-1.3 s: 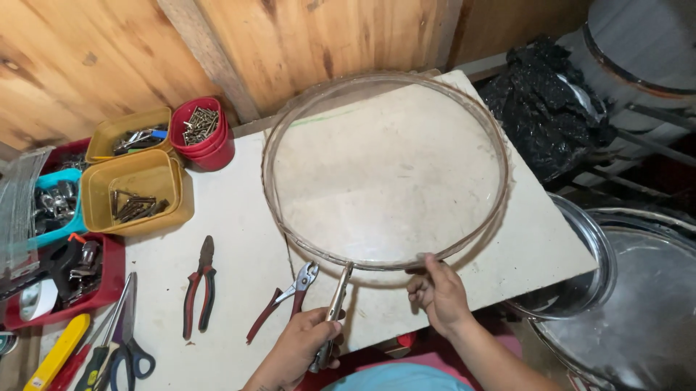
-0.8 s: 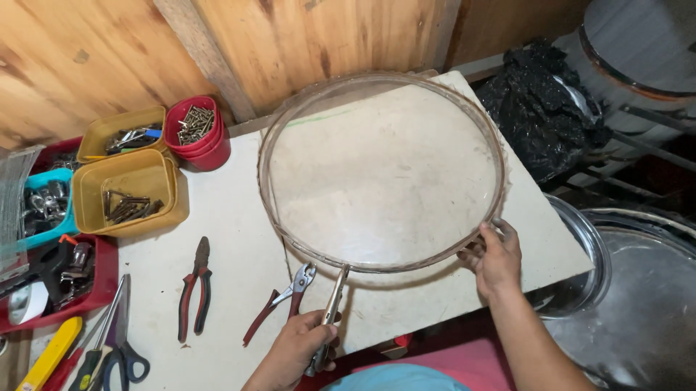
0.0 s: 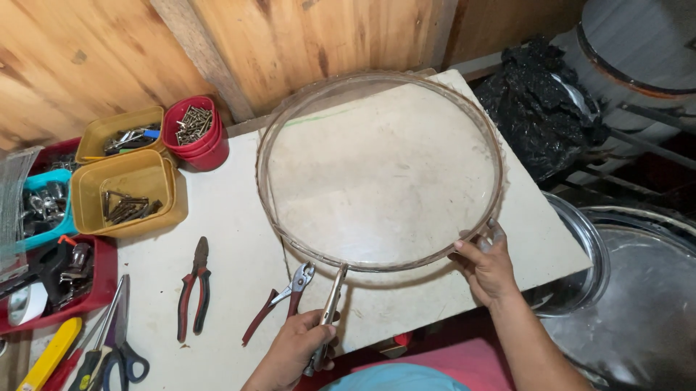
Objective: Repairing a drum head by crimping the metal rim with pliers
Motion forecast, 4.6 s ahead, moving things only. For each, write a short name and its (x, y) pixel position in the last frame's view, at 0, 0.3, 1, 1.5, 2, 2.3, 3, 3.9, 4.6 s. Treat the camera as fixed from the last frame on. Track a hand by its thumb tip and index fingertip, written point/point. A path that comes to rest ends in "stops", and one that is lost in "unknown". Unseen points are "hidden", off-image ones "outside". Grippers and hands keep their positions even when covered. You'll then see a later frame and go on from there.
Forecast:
right hand: (457, 244)/(485, 216) (473, 230)/(485, 218) (511, 164)/(504, 180) (499, 194)/(512, 178) (484, 222)/(496, 214) (468, 241)/(490, 236) (479, 248)/(483, 241) (469, 240)/(493, 240) (457, 251)/(462, 251)

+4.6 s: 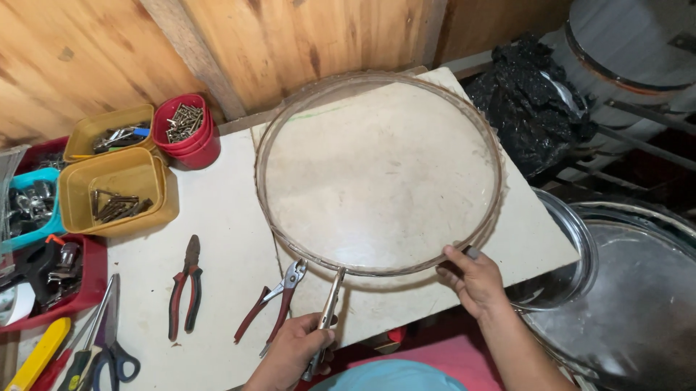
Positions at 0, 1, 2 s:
right hand: (447, 248)/(453, 248) (449, 258)/(461, 245) (453, 260)/(473, 239)

